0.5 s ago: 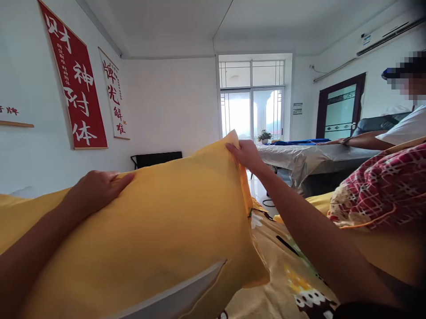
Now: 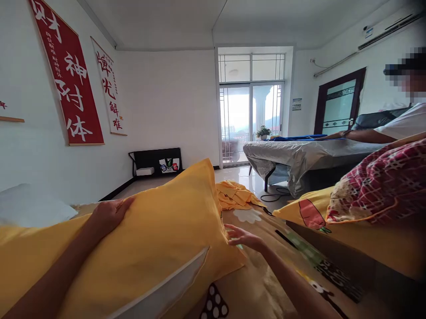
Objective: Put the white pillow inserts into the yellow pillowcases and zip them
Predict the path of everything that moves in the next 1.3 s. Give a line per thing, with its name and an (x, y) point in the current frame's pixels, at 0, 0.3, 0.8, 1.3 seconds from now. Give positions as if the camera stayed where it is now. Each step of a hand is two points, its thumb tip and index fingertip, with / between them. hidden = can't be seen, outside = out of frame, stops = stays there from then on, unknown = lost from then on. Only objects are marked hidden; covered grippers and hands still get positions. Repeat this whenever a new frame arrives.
yellow "Hi" pillowcase with white insert: (136, 248) (135, 243) (130, 240) (128, 244)
left hand: (134, 200)/(135, 206) (119, 197)/(119, 207) (106, 198)/(104, 212) (122, 201)/(118, 214)
right hand: (229, 241)/(222, 228) (217, 242)/(217, 245) (218, 241)/(226, 245) (192, 267)/(185, 254)

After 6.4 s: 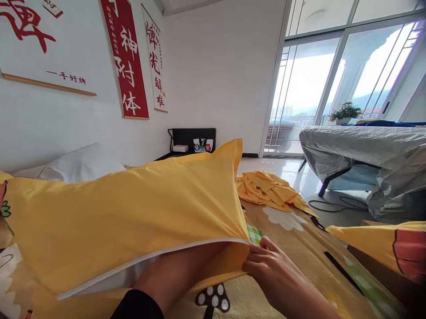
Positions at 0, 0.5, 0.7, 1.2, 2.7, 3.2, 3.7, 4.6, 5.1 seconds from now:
yellow "Hi" pillowcase with white insert: (133, 226) (171, 230) (178, 231) (175, 221) (191, 254) (191, 248) (188, 246) (189, 233) (189, 228)
right hand: (250, 263)/(244, 284) (249, 268)/(250, 288) (237, 233)/(236, 239) (227, 194)/(232, 200) (202, 208)/(202, 202) (305, 297)/(297, 294) (279, 281)/(273, 287) (215, 220)/(221, 201) (244, 227)/(244, 208)

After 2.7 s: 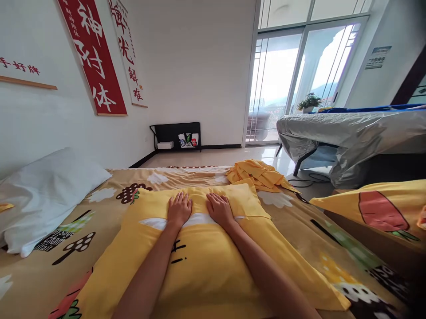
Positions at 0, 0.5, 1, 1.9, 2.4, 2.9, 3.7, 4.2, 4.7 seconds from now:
yellow "Hi" pillowcase with white insert: (203, 248) (204, 242) (200, 241) (199, 228) (198, 224) (197, 228) (205, 207) stops
left hand: (191, 200)/(189, 194) (120, 265)/(127, 243) unknown
right hand: (207, 202)/(205, 196) (307, 261)/(298, 259) (288, 253)/(282, 259) (221, 212)/(223, 192) (249, 213)/(245, 196) (243, 212)/(239, 203) (260, 200)/(253, 189) (266, 203)/(262, 204) (272, 220)/(268, 222)

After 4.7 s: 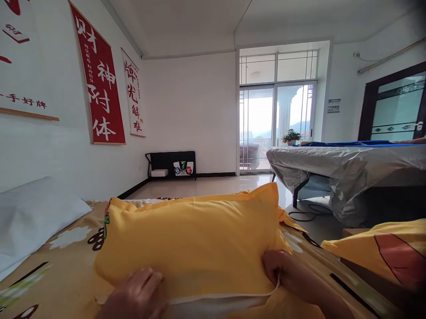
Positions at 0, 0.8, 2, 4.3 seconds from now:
yellow "Hi" pillowcase with white insert: (193, 261) (197, 259) (198, 258) (200, 271)
right hand: (283, 282)/(279, 285) (277, 276)/(275, 276) (181, 310)/(179, 294) (306, 293)/(311, 307)

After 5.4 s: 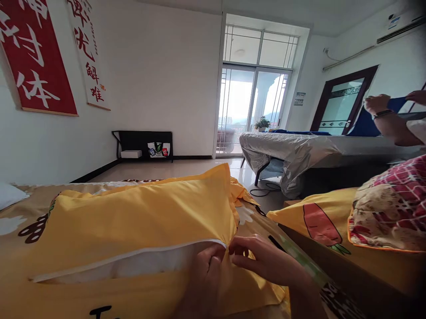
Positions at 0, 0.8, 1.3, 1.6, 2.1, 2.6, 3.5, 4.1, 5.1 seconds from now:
yellow "Hi" pillowcase with white insert: (143, 253) (144, 256) (143, 253) (145, 252) (146, 252) (146, 251) (148, 247) stops
left hand: (221, 254)/(232, 258) (227, 264)/(232, 258) (223, 251)/(230, 258) (225, 255)/(230, 260) (222, 256)/(227, 259) (195, 256)/(205, 257) (194, 256)/(199, 264) (190, 234)/(195, 243) (200, 239)/(206, 243)
right hand: (230, 256)/(230, 259) (219, 259)/(228, 267) (219, 254)/(231, 263) (218, 252)/(231, 263) (218, 250)/(229, 262) (216, 245)/(228, 256) (209, 228)/(213, 240) (211, 227)/(214, 238) (203, 236)/(215, 245)

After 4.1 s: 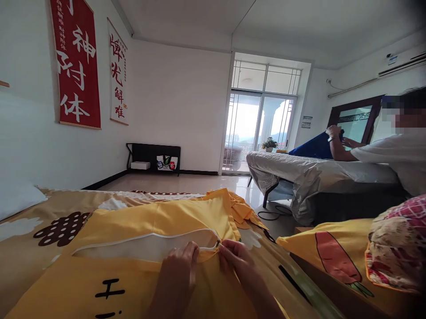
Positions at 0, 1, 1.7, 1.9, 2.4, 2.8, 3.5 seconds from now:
left hand: (197, 251)/(201, 261) (206, 258)/(211, 263) (207, 258)/(212, 263) (207, 257)/(212, 262) (208, 259)/(215, 268) (209, 255)/(213, 267) (192, 250)/(196, 261)
right hand: (218, 245)/(220, 258) (210, 254)/(221, 266) (209, 257)/(223, 270) (209, 258)/(221, 274) (218, 258)/(217, 259) (215, 258)/(211, 265) (226, 259)/(227, 266)

